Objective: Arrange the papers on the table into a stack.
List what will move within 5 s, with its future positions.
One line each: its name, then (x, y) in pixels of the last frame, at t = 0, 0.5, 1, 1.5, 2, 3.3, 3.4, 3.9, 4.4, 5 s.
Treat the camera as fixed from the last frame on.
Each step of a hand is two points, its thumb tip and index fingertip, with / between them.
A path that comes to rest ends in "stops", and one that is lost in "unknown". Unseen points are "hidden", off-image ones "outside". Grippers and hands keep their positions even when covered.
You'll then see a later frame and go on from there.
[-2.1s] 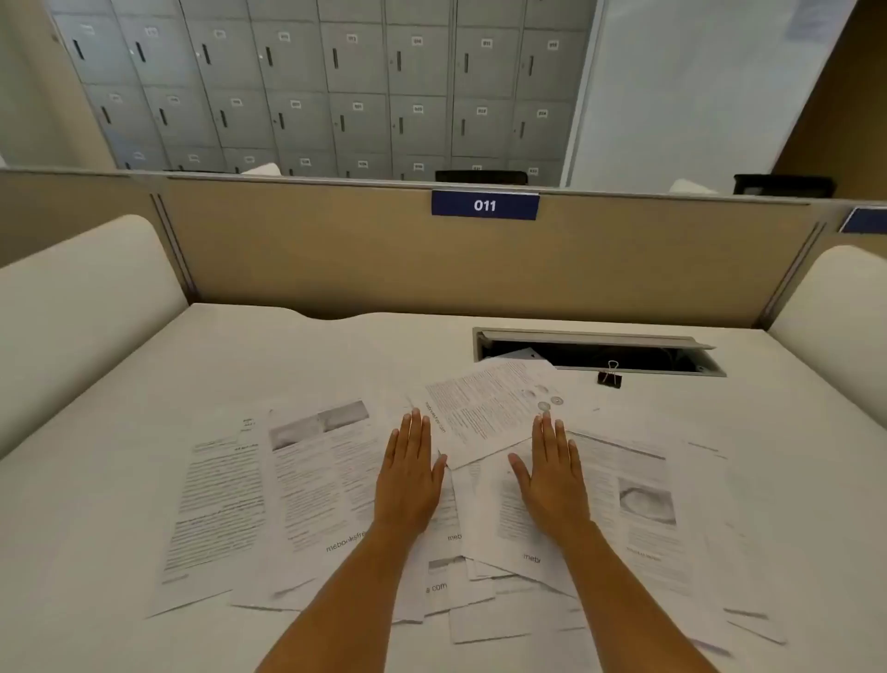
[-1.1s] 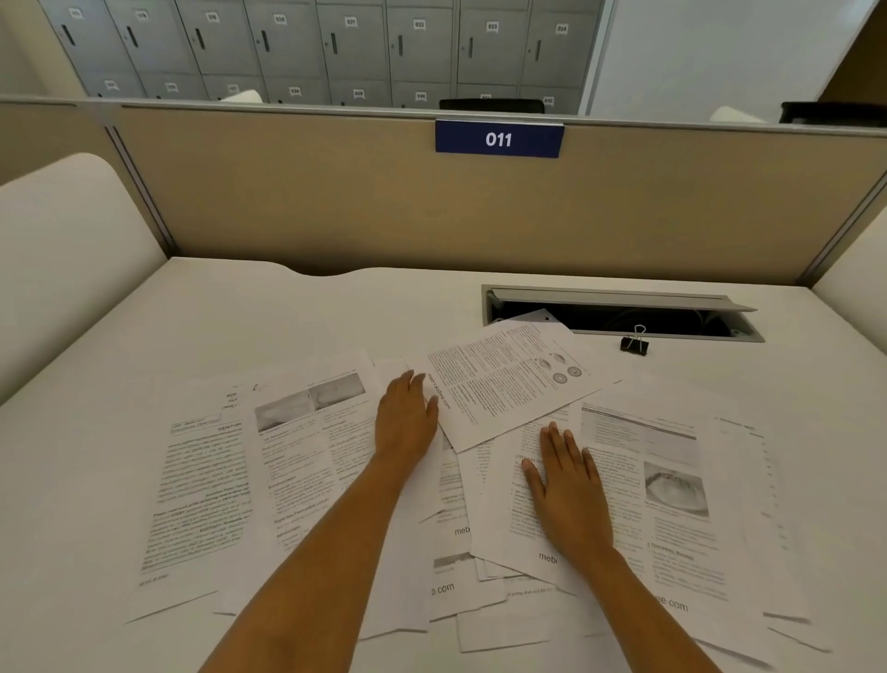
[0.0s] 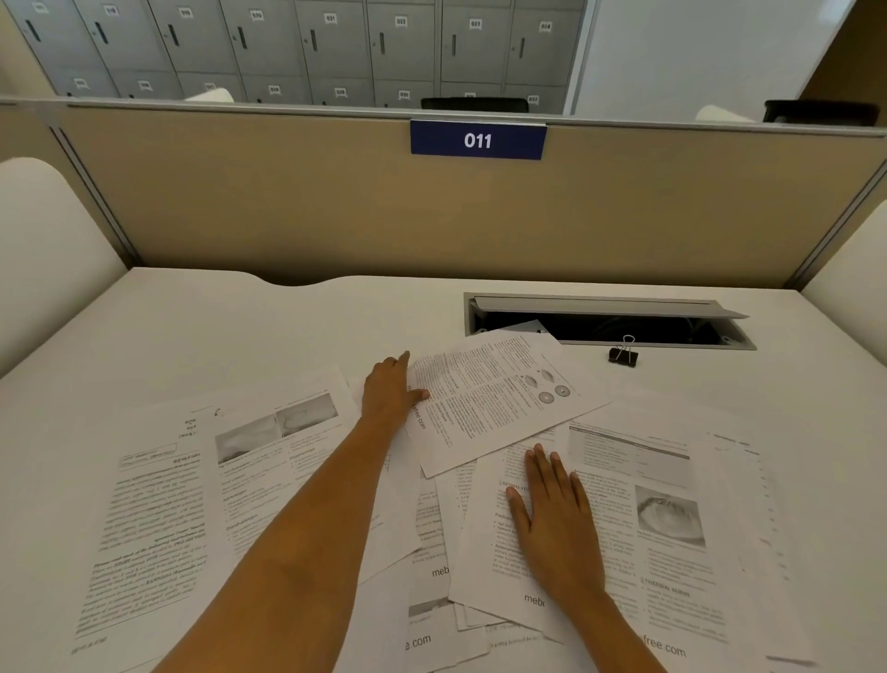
sheaf of printed pages with eye diagrams: (499, 397) (486, 398) (498, 449) (500, 462) (496, 476) hidden hidden hidden hidden hidden
printed sheet with two photos at the top: (284, 475) (284, 475) (284, 475) (306, 494) (315, 410) (480, 470) (481, 471) (481, 470) (494, 527) hidden
half-blank sheet with a table: hidden hidden hidden hidden outside outside outside (300, 632) hidden (500, 542)
left hand: (429, 388)/(404, 350) (398, 364)/(398, 363) (394, 457)/(364, 432) (278, 489)/(169, 499) (239, 392)/(228, 378) (376, 439)/(347, 404) (343, 453)/(295, 418) (285, 492)/(246, 473) (274, 317)/(266, 309) (409, 430)/(384, 414)
right hand: (518, 493)/(536, 447) (531, 464)/(542, 440) (550, 461)/(563, 433) (551, 479)/(566, 443) (548, 485)/(561, 445) (546, 483)/(552, 460) (546, 484)/(552, 462) (546, 484)/(552, 461) (547, 483)/(550, 458) (563, 469)/(555, 456)

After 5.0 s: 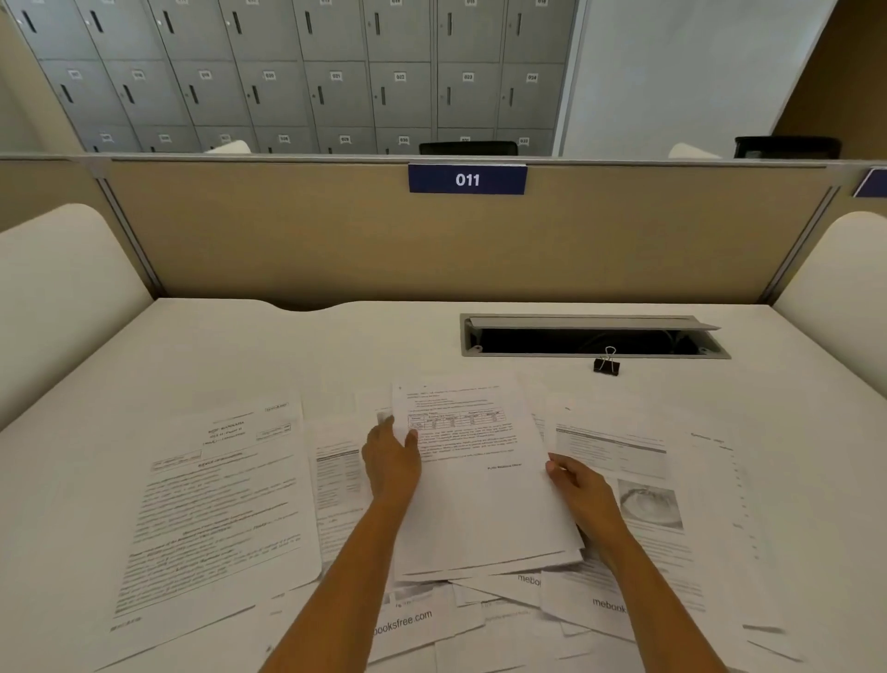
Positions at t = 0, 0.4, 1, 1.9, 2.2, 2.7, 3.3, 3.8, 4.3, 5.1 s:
sheaf of printed pages with eye diagrams: hidden hidden hidden hidden (439, 326) (460, 433) (460, 492) (465, 492) (457, 489) (460, 384)
half-blank sheet with a table: (478, 475) (465, 466) (465, 490) (477, 388) hidden hidden hidden hidden hidden hidden
left hand: (411, 431)/(388, 419) (401, 432)/(373, 426) (420, 468)/(415, 448) (412, 387)/(395, 372) (469, 337)/(437, 314) (412, 395)/(419, 382) (375, 460)/(366, 439) (384, 458)/(372, 437) (375, 455)/(373, 457) (401, 390)/(384, 366)
right hand: (550, 462)/(544, 453) (520, 467)/(516, 452) (512, 489)/(518, 460) (538, 410)/(542, 396) (449, 433)/(451, 379) (516, 421)/(501, 440) (520, 475)/(525, 452) (529, 470)/(527, 455) (529, 473)/(523, 467) (520, 422)/(529, 403)

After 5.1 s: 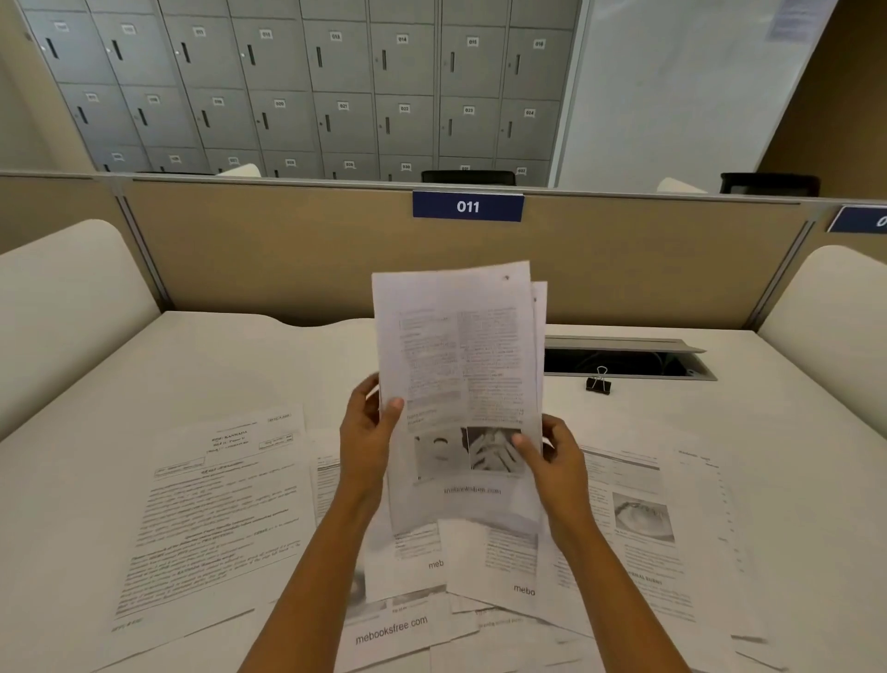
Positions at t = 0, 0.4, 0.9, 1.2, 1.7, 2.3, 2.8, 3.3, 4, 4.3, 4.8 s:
sheaf of printed pages with eye diagrams: (459, 395) (465, 407) (473, 413) (472, 410) (424, 345) (453, 465) (458, 466) (474, 419) (435, 393) (422, 418) (444, 503)
left hand: (403, 400)/(387, 377) (427, 406)/(417, 393) (425, 411)/(426, 399) (423, 416)/(422, 398) (429, 400)/(413, 388) (365, 471)/(340, 441) (358, 469)/(351, 457) (385, 431)/(378, 420) (429, 427)/(418, 413) (403, 446)/(390, 429) (408, 506)/(403, 489)
right hand: (514, 433)/(523, 415) (496, 455)/(501, 434) (499, 454)/(501, 434) (501, 454)/(508, 434) (511, 433)/(512, 415) (530, 471)/(555, 450) (539, 477)/(555, 457) (544, 441)/(554, 424) (484, 438)/(497, 425) (574, 463)/(603, 458) (641, 538)/(700, 521)

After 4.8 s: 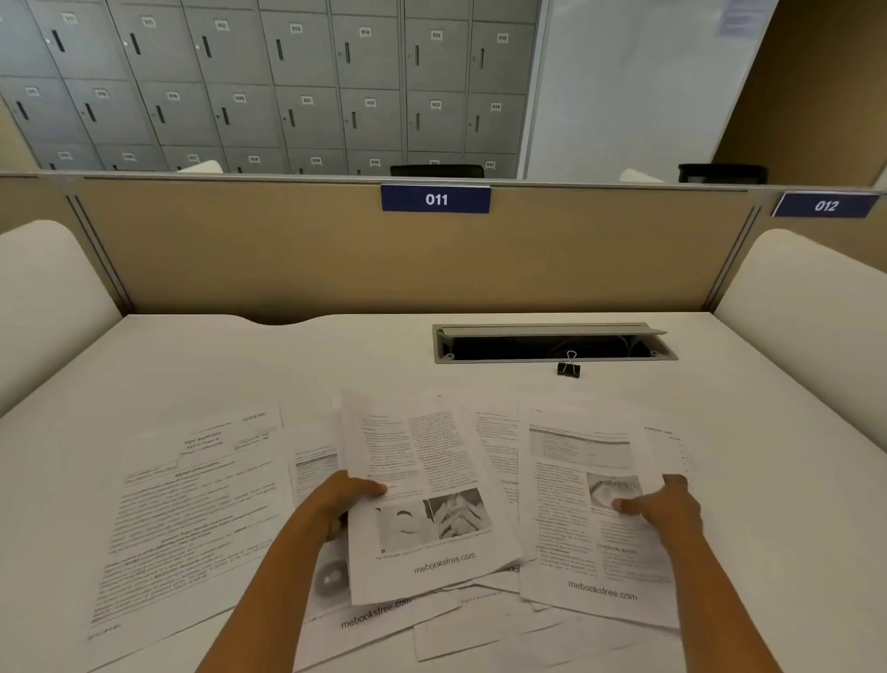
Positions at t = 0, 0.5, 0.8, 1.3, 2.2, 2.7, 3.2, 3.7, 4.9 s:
printed sheet with a close-up eye photo: (593, 506) (548, 397) (436, 464) (425, 489) (426, 488) (422, 505) hidden hidden hidden
printed sheets with a round photo: (504, 465) (504, 465) (504, 465) (504, 465) (524, 484) (505, 383) (428, 489) (429, 493) (437, 408)
left hand: (388, 494)/(383, 478) (376, 453)/(379, 450) (343, 432)/(372, 453) (366, 469)/(369, 463) (366, 468)/(369, 463) (359, 448)/(378, 458) (380, 465)/(375, 454) (378, 464)/(373, 459) (406, 418)/(402, 395)
right hand: (611, 509)/(664, 490) (579, 374)/(602, 351) (478, 445)/(494, 418) (554, 461)/(600, 465) (542, 455)/(554, 444) (561, 363)/(571, 349) (483, 468)/(489, 435) (471, 475)/(500, 455) (462, 462)/(462, 419)

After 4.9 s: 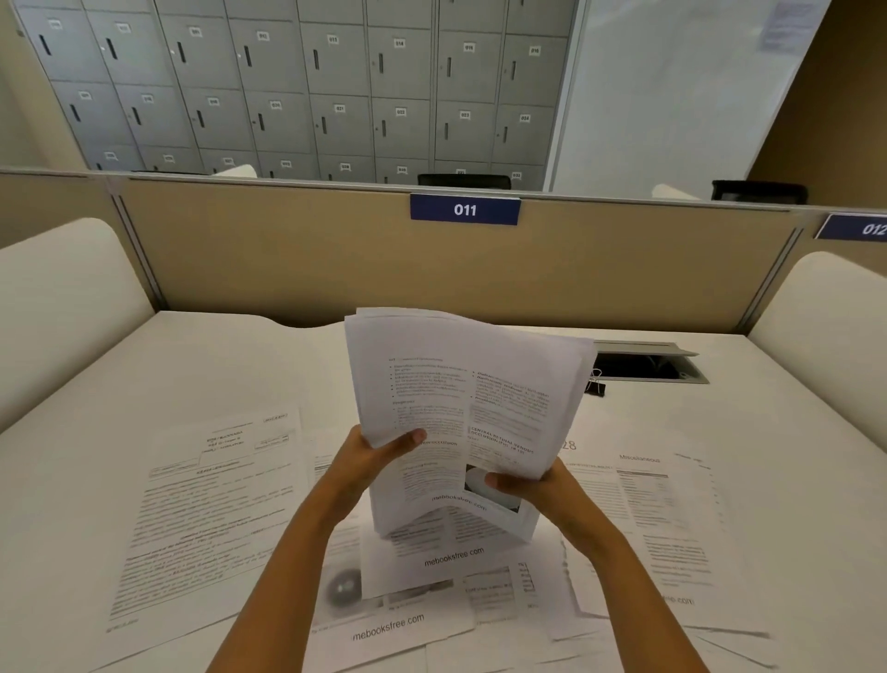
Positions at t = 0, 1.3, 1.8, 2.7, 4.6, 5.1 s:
printed sheets with a round photo: (460, 423) (463, 477) (473, 423) (456, 390) (426, 488) hidden
printed sheets headed 28: (644, 520) (644, 520) (644, 520) (644, 520) hidden (441, 469)
left hand: (429, 431)/(425, 407) (355, 470)/(342, 459) (371, 434)/(364, 418) (405, 420)/(399, 406) (387, 499)/(382, 467) (350, 451)/(361, 462)
right hand: (483, 480)/(484, 435) (538, 480)/(557, 464) (555, 439)/(562, 425) (493, 447)/(506, 437) unknown

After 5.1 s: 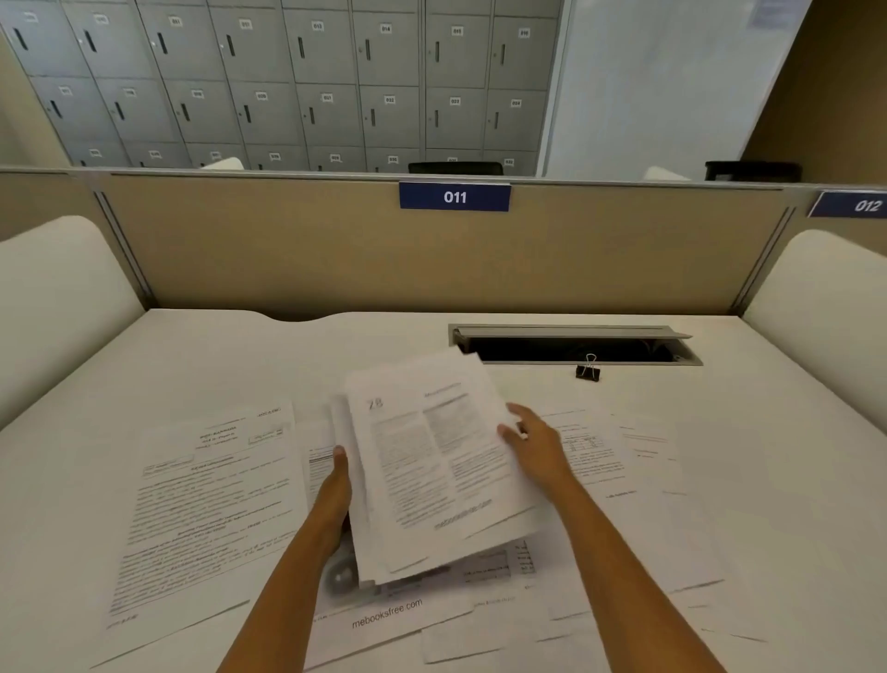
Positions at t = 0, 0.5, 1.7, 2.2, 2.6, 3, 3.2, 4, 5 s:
printed sheets headed 28: (437, 458) (428, 475) (428, 473) (422, 479) hidden hidden hidden hidden hidden
half-blank sheet with a table: (603, 500) (603, 500) (604, 477) (550, 393) (435, 479) (435, 482) (435, 482) (436, 481) hidden
text-only printed sheets: hidden hidden hidden (586, 517) (586, 517) (586, 517) (586, 517) (584, 494) (426, 489)
left hand: (345, 443)/(357, 454) (374, 471)/(371, 457) (374, 472)/(370, 458) (377, 461)/(374, 454) (373, 452)/(369, 453) (374, 470)/(368, 457) (375, 471)/(369, 458) (377, 470)/(366, 457) (346, 437)/(378, 451)
right hand: (502, 429)/(506, 409) (597, 460)/(634, 454) (621, 481)/(649, 480) (590, 388)/(605, 370) (475, 470)/(502, 437) (617, 486)/(693, 494) (627, 510)/(712, 523) (623, 485)/(648, 466) (484, 465)/(508, 431)

